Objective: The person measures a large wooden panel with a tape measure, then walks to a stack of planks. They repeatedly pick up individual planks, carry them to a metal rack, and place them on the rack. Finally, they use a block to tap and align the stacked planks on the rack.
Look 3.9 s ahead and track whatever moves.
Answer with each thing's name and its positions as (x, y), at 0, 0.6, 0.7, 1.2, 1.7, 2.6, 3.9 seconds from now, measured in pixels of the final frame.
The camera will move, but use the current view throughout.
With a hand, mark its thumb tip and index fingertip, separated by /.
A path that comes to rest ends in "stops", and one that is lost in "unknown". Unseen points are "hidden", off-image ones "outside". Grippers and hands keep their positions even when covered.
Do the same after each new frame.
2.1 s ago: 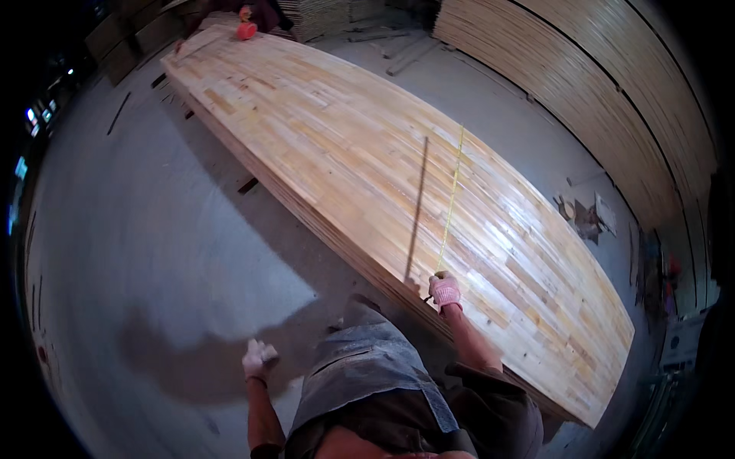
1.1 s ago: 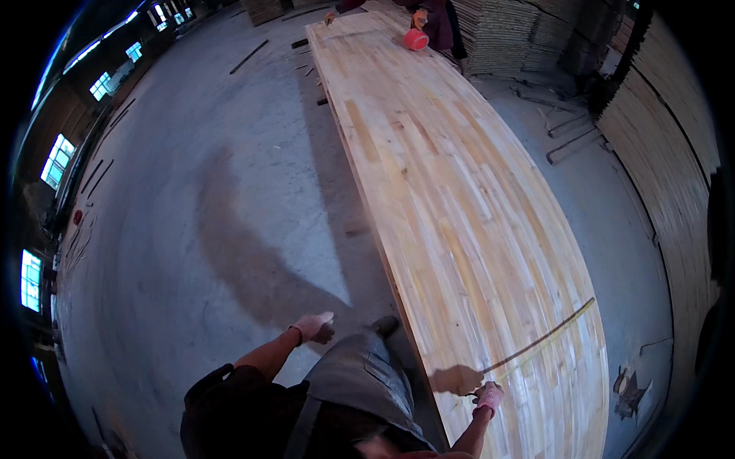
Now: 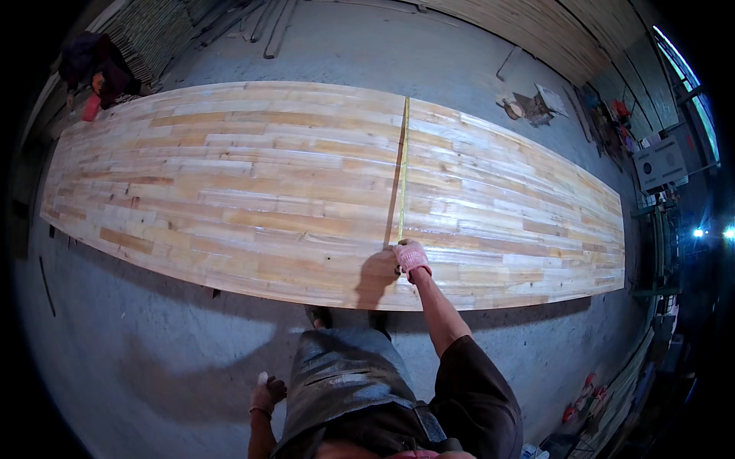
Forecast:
yellow tape measure: (404, 172) (404, 215) (401, 237) (390, 262) (386, 274) (385, 289) (382, 301)
left hand: (265, 373)/(273, 383) (265, 361)/(276, 367) (263, 358)/(272, 365) (250, 349)/(257, 358) (261, 353)/(263, 362) (262, 349)/(262, 357) (264, 358)/(262, 367)
right hand: (396, 247)/(398, 247) (396, 295)/(399, 294) (393, 317)/(396, 315) (385, 321)/(389, 317) (384, 323)/(385, 316) stops

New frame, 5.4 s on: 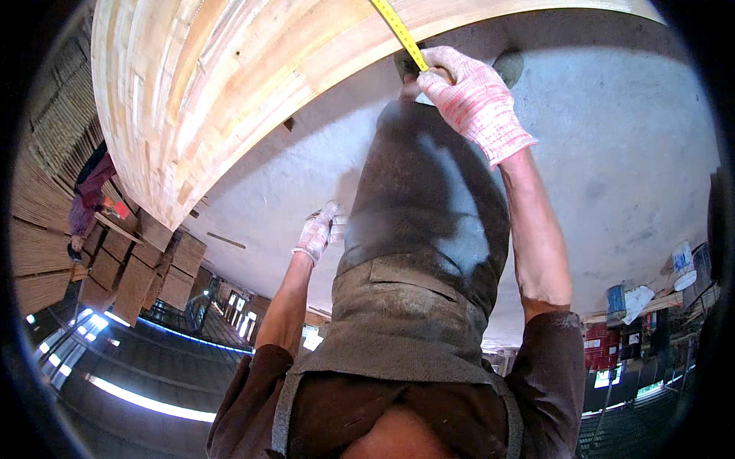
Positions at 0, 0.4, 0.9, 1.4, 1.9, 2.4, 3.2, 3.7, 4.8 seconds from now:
left hand: (334, 204)/(343, 212) (337, 204)/(347, 212) (340, 206)/(349, 213) (340, 206)/(349, 213) (338, 203)/(349, 209) (339, 199)/(348, 207) (335, 197)/(344, 204) (391, 139)/(397, 139) unknown
right hand: (424, 76)/(426, 60) (424, 80)/(425, 62) (426, 77)/(426, 59) (426, 76)/(428, 58) (426, 75)/(428, 56) (429, 74)/(432, 56) (430, 70)/(429, 56) (549, 189)/(548, 158) (694, 215)/(690, 212)

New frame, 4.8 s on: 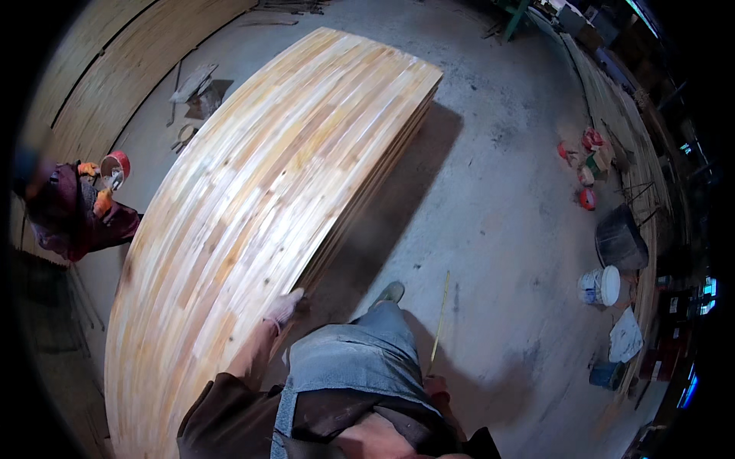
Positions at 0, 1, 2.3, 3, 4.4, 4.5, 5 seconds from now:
yellow tape measure: (440, 327) (491, 130) (475, 83) (489, 88) (515, 97) (498, 89) (508, 101)
left hand: (300, 291)/(304, 298) (456, 97)/(450, 107) (431, 59)/(423, 74) (455, 62)/(441, 77) (453, 73)/(441, 84) (445, 61)/(432, 71) (435, 52)/(419, 61)
right hand: (423, 377)/(424, 377) (519, 177)/(518, 178) (523, 94)/(521, 95) (527, 106)/(526, 109) (528, 104)/(526, 107) (528, 107)/(527, 110) (534, 114)/(532, 118)

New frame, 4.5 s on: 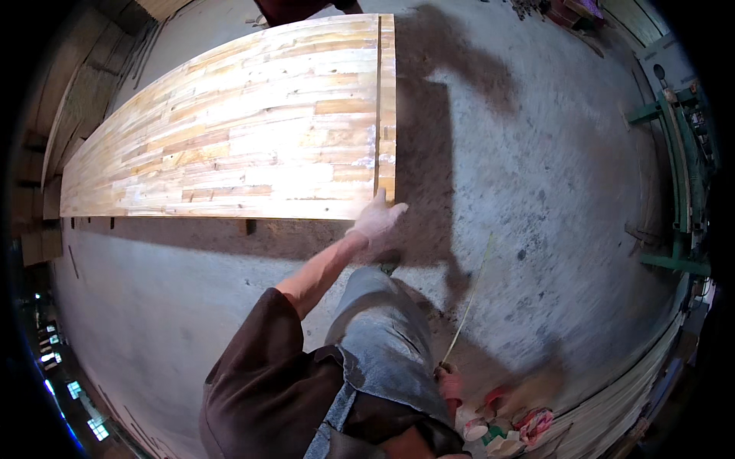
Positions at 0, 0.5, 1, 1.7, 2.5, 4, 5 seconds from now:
yellow tape measure: (469, 308) (457, 328) (489, 284) (582, 266) (583, 322) (692, 292) hidden
left hand: (406, 209)/(385, 198) (414, 182)/(393, 168) (415, 272)/(405, 255) (532, 283)/(533, 276) (566, 209)/(553, 212) (685, 299)/(682, 296) (698, 273)/(698, 265)
right hand: (439, 367)/(440, 364) (430, 378)/(431, 374) (454, 355)/(455, 351) (543, 341)/(544, 332) (570, 342)/(572, 336) (677, 314)/(676, 317) (633, 368)/(631, 367)

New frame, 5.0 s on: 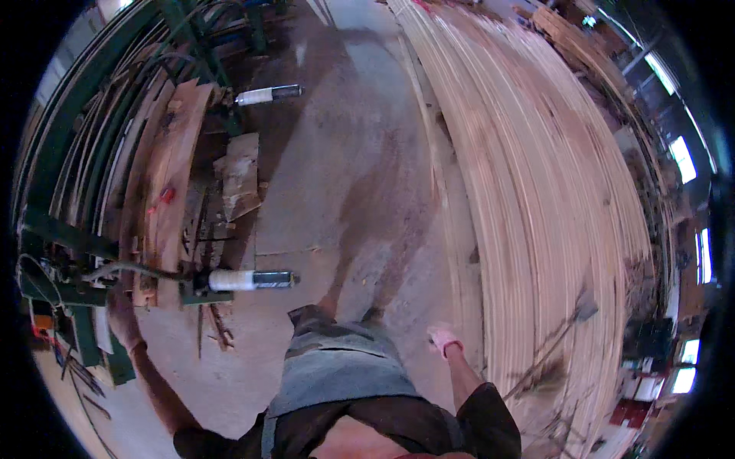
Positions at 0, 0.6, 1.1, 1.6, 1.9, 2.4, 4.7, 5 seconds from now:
left hand: (122, 288)/(114, 284) (330, 210)/(334, 220) (355, 133)/(353, 141) (338, 22)/(340, 25) (343, 13)/(344, 13) (334, 3)/(334, 6) outside outside
right hand: (423, 335)/(423, 332) (471, 240)/(469, 241) (431, 86)/(429, 90) (432, 82)/(432, 85) (407, 33)/(407, 36) (388, 7)/(389, 9) outside outside

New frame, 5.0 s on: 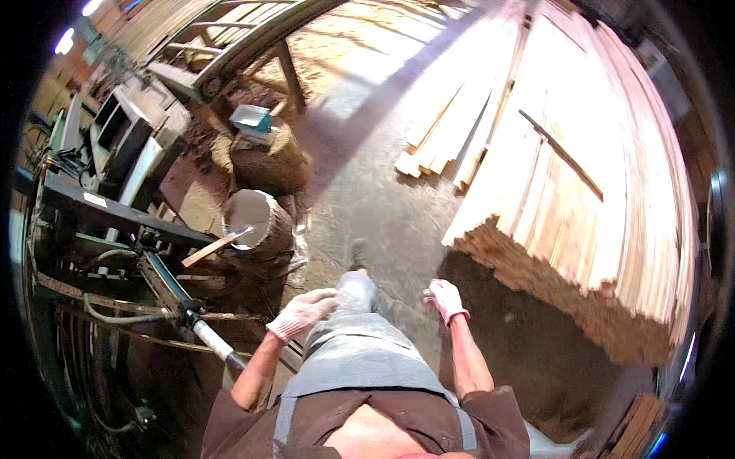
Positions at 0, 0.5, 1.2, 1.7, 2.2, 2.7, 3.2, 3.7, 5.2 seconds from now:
long narrow wooden plank: (496, 103) (496, 103) (488, 109) (490, 103) (495, 36) outside outside outside outside
left hand: (335, 301)/(337, 295) (399, 170)/(392, 169) (421, 141)/(417, 131) (425, 133)/(421, 127) (461, 103)/(455, 114) (405, 58)/(400, 63) (345, 39)/(339, 49) (380, 6)/(376, 13) (319, 35)/(316, 40)
right hand: (432, 289)/(430, 284) (455, 255)/(452, 259) (460, 176)/(471, 184) (462, 169)/(471, 176) (447, 118)/(459, 135) (408, 67)/(408, 77) (403, 17)/(399, 24) (381, 3)/(380, 8) outside

